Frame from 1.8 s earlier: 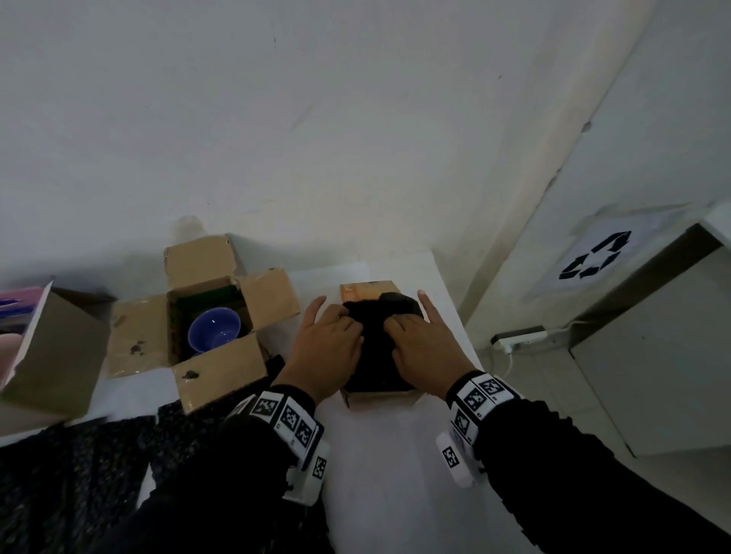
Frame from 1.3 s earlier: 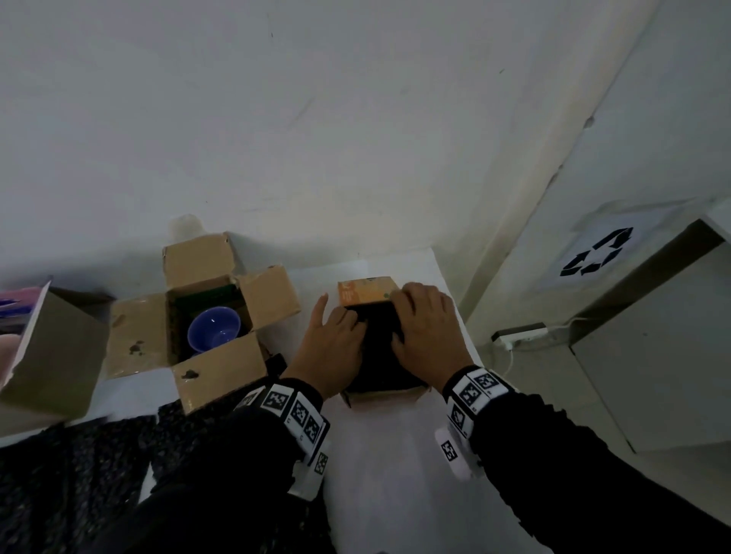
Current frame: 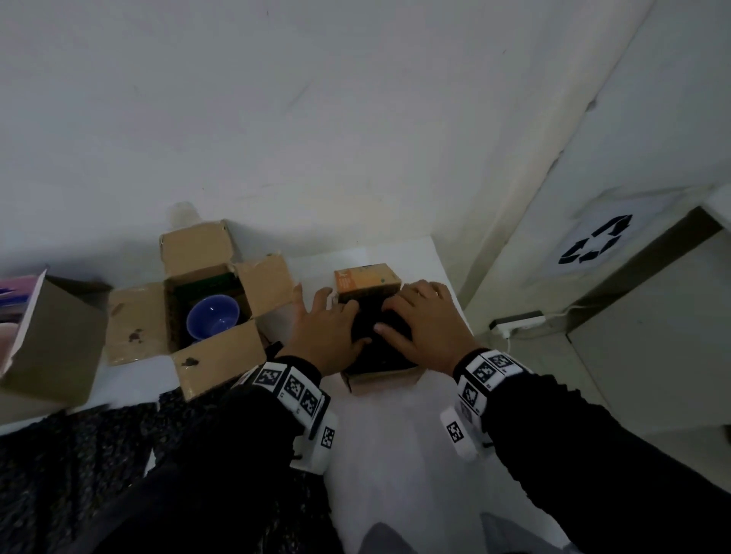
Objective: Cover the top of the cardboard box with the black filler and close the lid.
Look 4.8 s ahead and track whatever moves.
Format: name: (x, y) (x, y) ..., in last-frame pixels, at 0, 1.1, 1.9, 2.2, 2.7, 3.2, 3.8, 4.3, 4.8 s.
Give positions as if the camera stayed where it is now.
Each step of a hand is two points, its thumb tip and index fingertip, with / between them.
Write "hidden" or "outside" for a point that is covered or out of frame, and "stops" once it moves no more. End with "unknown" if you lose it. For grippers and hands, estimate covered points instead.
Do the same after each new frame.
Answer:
left hand: (369, 334)/(351, 309) (342, 388)/(358, 377) (370, 363)/(354, 364) (350, 343)/(338, 347) (345, 325)/(346, 319) (359, 330)/(350, 319) (356, 336)/(345, 308) (317, 314)/(324, 305) (361, 350)/(347, 329)
right hand: (382, 325)/(389, 316) (378, 390)/(382, 375) (393, 359)/(404, 360) (404, 338)/(409, 337) (388, 313)/(391, 311) (390, 313)/(379, 307) (395, 290)/(396, 280) (386, 263)/(383, 272) (407, 350)/(424, 331)

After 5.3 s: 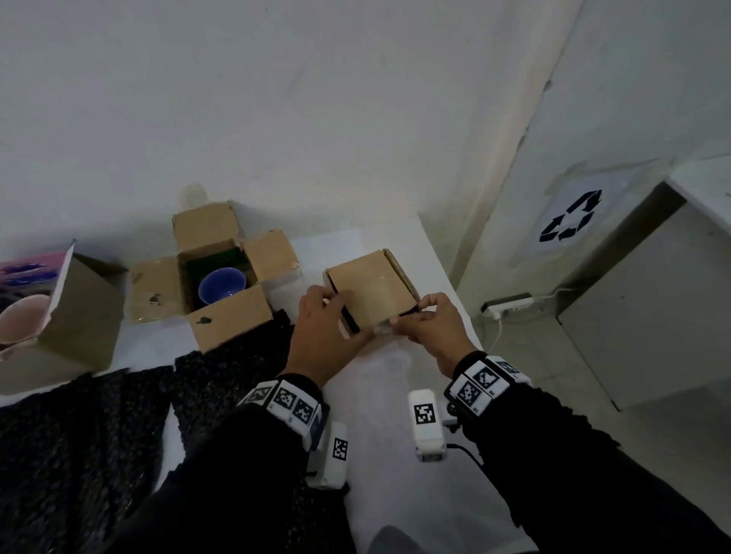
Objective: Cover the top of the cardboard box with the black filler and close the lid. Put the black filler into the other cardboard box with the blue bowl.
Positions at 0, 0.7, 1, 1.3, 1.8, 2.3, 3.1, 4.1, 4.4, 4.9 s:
small cardboard box with hinged lid: (372, 294) (374, 298) (373, 296) (374, 295) (372, 295) (373, 294) (372, 273) (378, 272) stops
black filler sheet: (228, 375) (228, 375) (228, 375) (228, 375) (228, 375) (228, 375) (228, 375) (248, 409) (246, 401) (253, 367)
left hand: (374, 327)/(353, 298) (368, 342)/(356, 309) (387, 327)/(348, 310) (376, 335)/(351, 310) (372, 338)/(353, 311) (370, 332)/(352, 275) (354, 332)/(351, 273) (230, 463)/(234, 414) (228, 421)/(220, 379) (206, 377)/(212, 364)
right hand: (391, 322)/(418, 306) (394, 335)/(416, 321) (392, 331)/(415, 324) (387, 330)/(418, 299) (391, 330)/(410, 308) (377, 330)/(411, 279) (367, 306)/(406, 263) (258, 452)/(274, 418) (270, 403)/(255, 381) (288, 342)/(282, 339)

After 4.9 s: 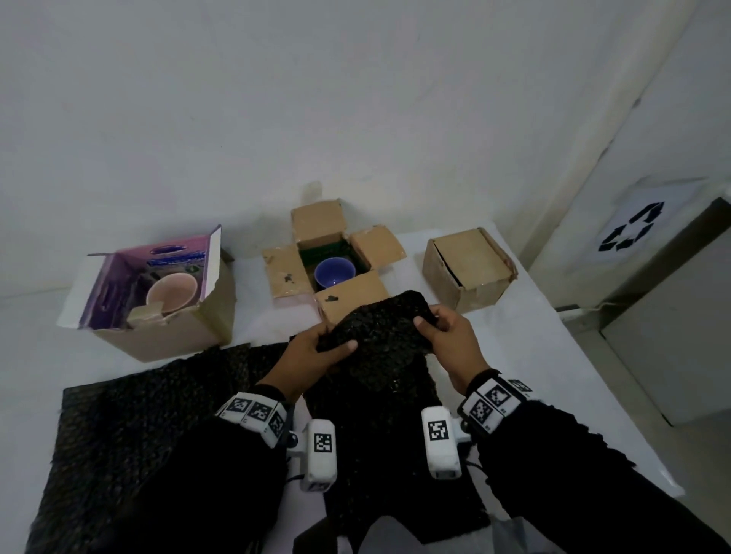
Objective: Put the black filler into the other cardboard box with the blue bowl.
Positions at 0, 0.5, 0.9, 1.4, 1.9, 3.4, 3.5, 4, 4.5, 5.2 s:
black filler sheet: (379, 340) (387, 330) (352, 275) (319, 234) (311, 253) (324, 225) (322, 222) (321, 252) stops
left hand: (355, 341)/(354, 332) (357, 376)/(362, 353) (297, 283)/(294, 269) (322, 272)/(306, 257) (311, 282)/(309, 262) (305, 239)/(301, 228) (304, 240)/(299, 219) (305, 273)/(305, 270) (307, 269)/(305, 268) (311, 275)/(308, 269)
right hand: (417, 317)/(412, 313) (437, 314)/(425, 302) (389, 270)/(410, 258) (355, 230)/(348, 220) (331, 256)/(346, 264) (344, 232)/(350, 215) (343, 231)/(349, 213) (340, 252)/(334, 248) (340, 265)/(334, 253) (338, 267)/(328, 250)

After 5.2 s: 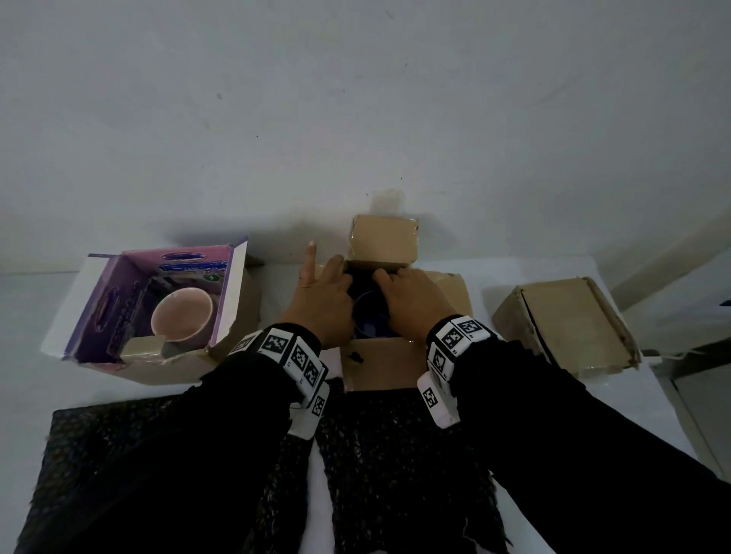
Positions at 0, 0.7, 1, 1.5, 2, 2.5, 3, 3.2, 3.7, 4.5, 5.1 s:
four-flap cardboard box with blue bowl: (383, 311) (378, 307) (380, 315) (381, 326) (381, 326) (381, 326) (381, 326) (381, 326) (385, 313) stops
black filler sheet: (388, 441) (388, 441) (388, 441) (402, 432) (428, 433) (420, 401) (388, 328) (404, 296) (386, 333) (388, 331) hidden
left hand: (352, 311)/(349, 298) (364, 347)/(351, 339) (360, 366)/(361, 345) (390, 479)/(367, 423) (416, 505)/(396, 457) (388, 434)/(366, 417) (342, 329)/(352, 319) (340, 314)/(369, 283) (365, 331)/(379, 328) (382, 341)/(370, 332) (372, 346)/(381, 326)
right hand: (388, 303)/(378, 279) (385, 308)/(378, 287) (409, 383)/(418, 370) (435, 443)/(455, 447) (479, 428)/(459, 403) (441, 423)/(471, 424) (418, 352)/(425, 337) (450, 318)/(447, 278) (398, 330)/(405, 341) (406, 331)/(394, 316) (399, 337)/(401, 341)

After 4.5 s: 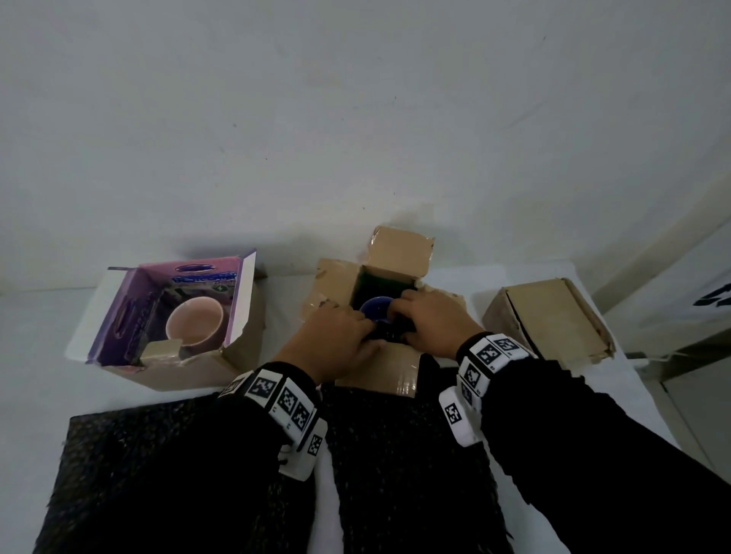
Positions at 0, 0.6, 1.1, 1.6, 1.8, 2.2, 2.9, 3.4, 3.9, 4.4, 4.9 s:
black filler sheet: (394, 440) (394, 440) (394, 440) (394, 440) (394, 440) (394, 440) (404, 444) (441, 432) (422, 434) (420, 406) (400, 335)
left hand: (382, 338)/(370, 332) (372, 345)/(380, 327) (367, 347)/(367, 340) (358, 348)/(364, 343) (363, 350)/(371, 334) (363, 351)/(371, 337) (389, 410)/(368, 368) (391, 445)/(403, 440) (378, 451)/(383, 432) (380, 403)/(391, 382) (354, 327)/(362, 313)
right hand: (403, 330)/(391, 318) (397, 335)/(398, 340) (397, 357)/(396, 336) (396, 356)/(397, 345) (394, 357)/(399, 343) (400, 359)/(399, 335) (421, 450)/(431, 419) (471, 399)/(478, 365) (425, 467)/(435, 402) (423, 418)/(413, 381) (437, 353)/(437, 327)

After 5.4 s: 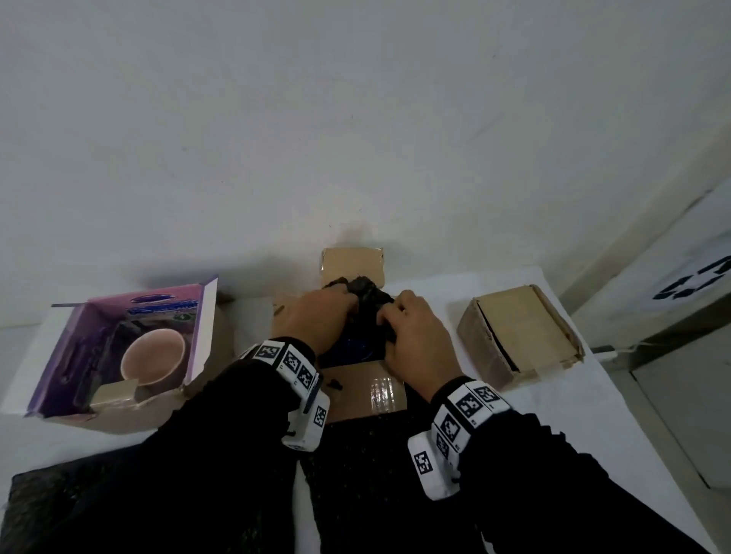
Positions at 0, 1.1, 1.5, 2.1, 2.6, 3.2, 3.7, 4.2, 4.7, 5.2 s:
four-flap cardboard box with blue bowl: (360, 337) (353, 333) (351, 334) (351, 335) (350, 332) (349, 330) (355, 331) (352, 340) (351, 341) (350, 351)
black filler sheet: (364, 306) (362, 320) (358, 315) (349, 315) (356, 312) (339, 312) (352, 310) (366, 318) (356, 315) hidden
left hand: (348, 310)/(353, 310) (355, 341)/(360, 314) (348, 329)/(339, 328) (343, 363)/(338, 368) (383, 395)/(391, 359) (400, 384)/(386, 355) (378, 390)/(365, 366) (345, 336)/(360, 318) (347, 346)/(346, 328) (364, 394)/(354, 366)
right hand: (390, 339)/(382, 325) (360, 347)/(376, 337) (359, 354)/(378, 343) (372, 363)/(389, 359) (387, 330)/(377, 328) (362, 328)/(360, 328) (386, 322)/(377, 322) (394, 386)/(398, 364) (395, 362)/(382, 353) (398, 488)/(418, 438)

